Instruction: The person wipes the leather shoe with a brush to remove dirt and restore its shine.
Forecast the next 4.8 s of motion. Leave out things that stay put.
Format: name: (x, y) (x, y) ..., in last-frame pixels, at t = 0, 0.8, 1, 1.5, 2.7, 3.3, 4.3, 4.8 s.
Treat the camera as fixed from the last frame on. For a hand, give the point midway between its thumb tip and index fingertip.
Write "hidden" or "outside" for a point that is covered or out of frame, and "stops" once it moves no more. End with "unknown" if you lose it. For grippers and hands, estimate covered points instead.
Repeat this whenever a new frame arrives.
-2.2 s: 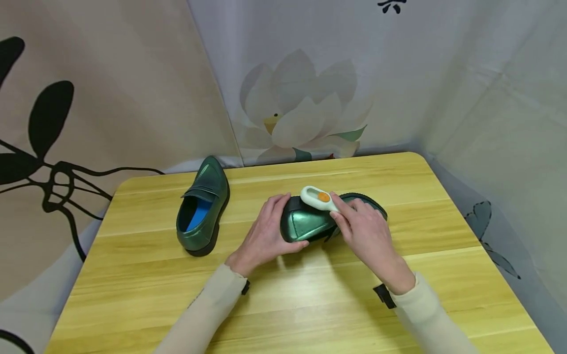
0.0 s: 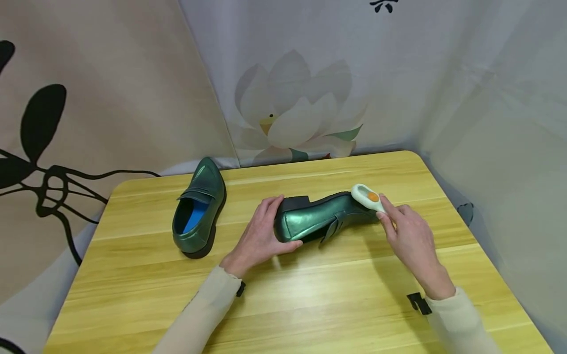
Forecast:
white shoe brush with orange button: (380, 206) (373, 204) (360, 206) (349, 209) (388, 216) (364, 209) (377, 212) (392, 215)
right hand: (373, 207) (365, 204) (353, 206) (344, 209) (379, 216) (358, 210) (368, 212) (383, 215)

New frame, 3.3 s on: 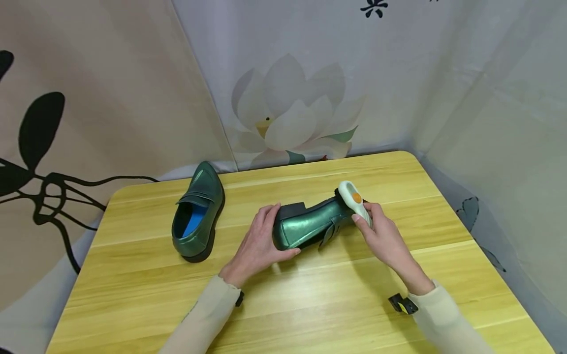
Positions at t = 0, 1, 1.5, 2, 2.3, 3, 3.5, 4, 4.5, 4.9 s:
white shoe brush with orange button: (361, 208) (373, 211) (388, 214) (363, 210) (364, 211) (388, 209) (350, 205) (312, 227) (310, 226) (315, 219)
right hand: (355, 210) (365, 211) (380, 214) (356, 210) (357, 211) (380, 209) (342, 206) (307, 228) (306, 228) (309, 222)

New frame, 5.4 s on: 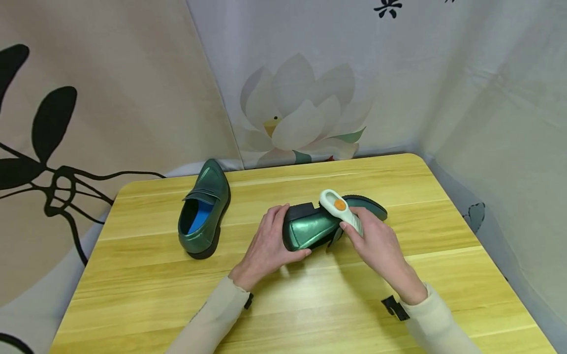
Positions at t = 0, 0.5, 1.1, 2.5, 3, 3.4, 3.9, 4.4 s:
white shoe brush with orange button: (346, 215) (371, 210) (394, 212) (351, 217) (321, 233) (318, 224) (358, 207) (393, 210)
right hand: (339, 217) (362, 211) (387, 213) (344, 218) (317, 235) (313, 226) (351, 209) (386, 211)

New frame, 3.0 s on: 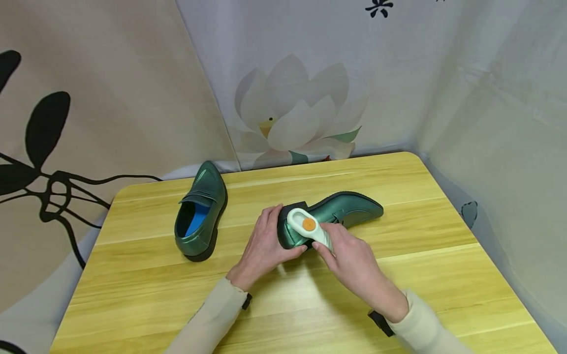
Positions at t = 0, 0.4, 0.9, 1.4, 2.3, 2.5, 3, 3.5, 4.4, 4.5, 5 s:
green leather loafer: (327, 215) (327, 215) (327, 219) (325, 216) (323, 212) (322, 213) (321, 211) (319, 210) (314, 206) stops
white shoe brush with orange button: (317, 233) (314, 224) (354, 206) (389, 209) (396, 208) (394, 206) (392, 204) (388, 201) (375, 212) (379, 211) (387, 206)
left hand: (289, 225) (290, 224) (290, 225) (285, 224) (279, 217) (278, 217) (277, 216) (275, 216) (273, 211) (273, 210) (280, 197)
right hand: (313, 235) (309, 226) (347, 209) (382, 210) (388, 208) (387, 207) (384, 206) (381, 203) (369, 214) (372, 212) (380, 210)

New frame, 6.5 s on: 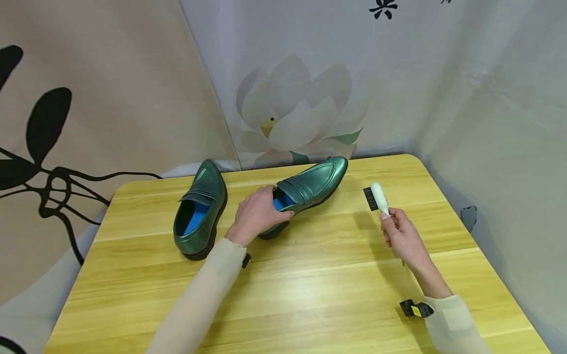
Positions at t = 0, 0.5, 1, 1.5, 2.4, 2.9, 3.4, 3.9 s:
green leather loafer: (301, 195) (254, 181) (178, 171) (136, 188) (154, 213) stops
white shoe brush with orange button: (384, 207) (377, 202) (375, 202) (373, 203) (371, 205) (371, 205) (368, 208) (362, 209)
left hand: (279, 200) (229, 193) (157, 189) (112, 202) (142, 233) (147, 222) (142, 193) (202, 193)
right hand: (377, 212) (370, 207) (368, 208) (366, 209) (365, 210) (365, 210) (362, 212) (356, 212)

